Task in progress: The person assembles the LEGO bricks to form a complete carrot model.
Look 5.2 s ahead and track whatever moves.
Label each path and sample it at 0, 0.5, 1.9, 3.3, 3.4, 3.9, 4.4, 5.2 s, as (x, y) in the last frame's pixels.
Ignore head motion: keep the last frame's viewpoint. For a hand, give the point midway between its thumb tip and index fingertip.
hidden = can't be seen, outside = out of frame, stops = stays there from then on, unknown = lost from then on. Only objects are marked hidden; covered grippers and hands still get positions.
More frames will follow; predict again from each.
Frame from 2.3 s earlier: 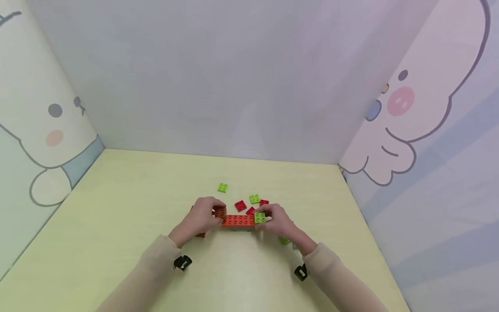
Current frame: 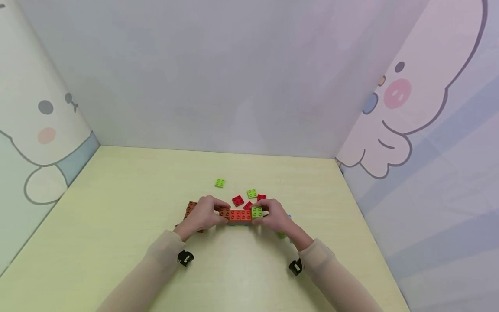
lime green square LEGO brick: (281, 235) (281, 235) (284, 230) (265, 204) (260, 203) (246, 209) (246, 212) (247, 213)
right hand: (251, 217) (251, 217) (281, 233) (261, 207) (257, 207) (242, 213) (242, 216) (242, 218)

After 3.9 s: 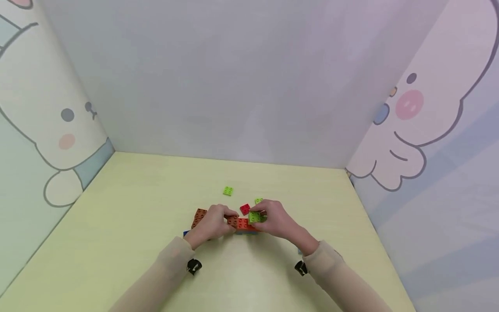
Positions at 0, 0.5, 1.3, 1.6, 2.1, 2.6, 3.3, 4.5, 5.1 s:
brown square LEGO brick: (201, 213) (201, 213) (201, 213) (201, 213) (201, 213) (201, 213) hidden (203, 213) (209, 207)
left hand: (236, 226) (236, 226) (236, 225) (236, 226) (236, 226) (236, 226) (222, 217) (201, 214) (211, 210)

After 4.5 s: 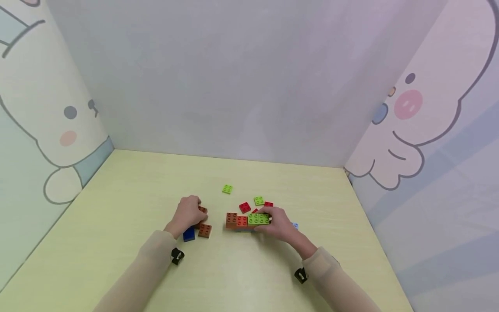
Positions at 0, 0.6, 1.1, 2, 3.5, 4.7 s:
brown square LEGO brick: (203, 211) (209, 205) (219, 205) (241, 213) (242, 219) (242, 218)
left hand: (201, 212) (211, 208) (222, 207) (245, 217) (245, 222) (242, 225)

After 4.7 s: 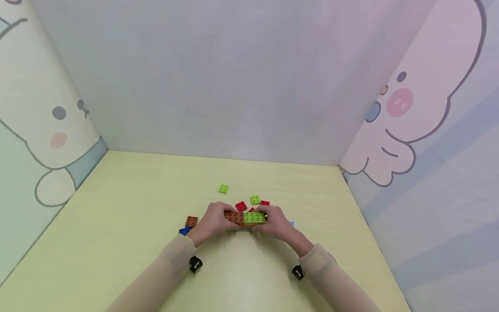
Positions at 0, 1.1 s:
right hand: (252, 225) (282, 226)

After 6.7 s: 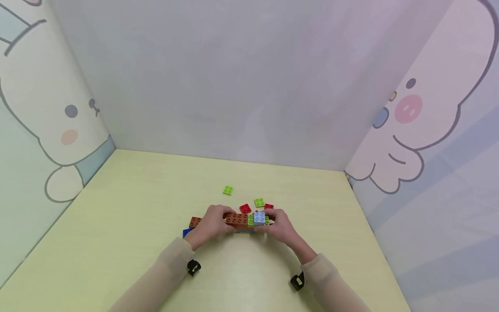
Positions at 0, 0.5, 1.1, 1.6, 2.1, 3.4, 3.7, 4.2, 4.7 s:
brown square LEGO brick: (195, 222) (195, 222) (195, 222) (197, 219) (203, 212) (231, 210) (236, 213) stops
left hand: (236, 226) (217, 221) (197, 223) (197, 224) (205, 215) (236, 214) (241, 217) stops

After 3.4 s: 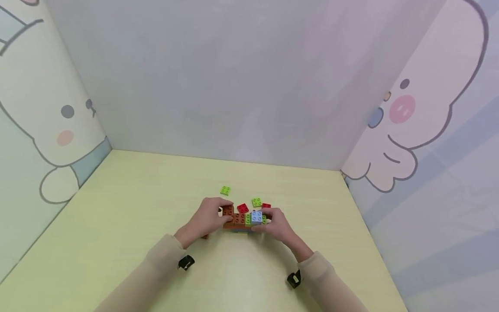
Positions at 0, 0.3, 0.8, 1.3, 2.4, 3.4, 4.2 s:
right hand: (252, 225) (251, 224) (250, 224) (250, 223) (251, 223) (263, 222) (278, 232)

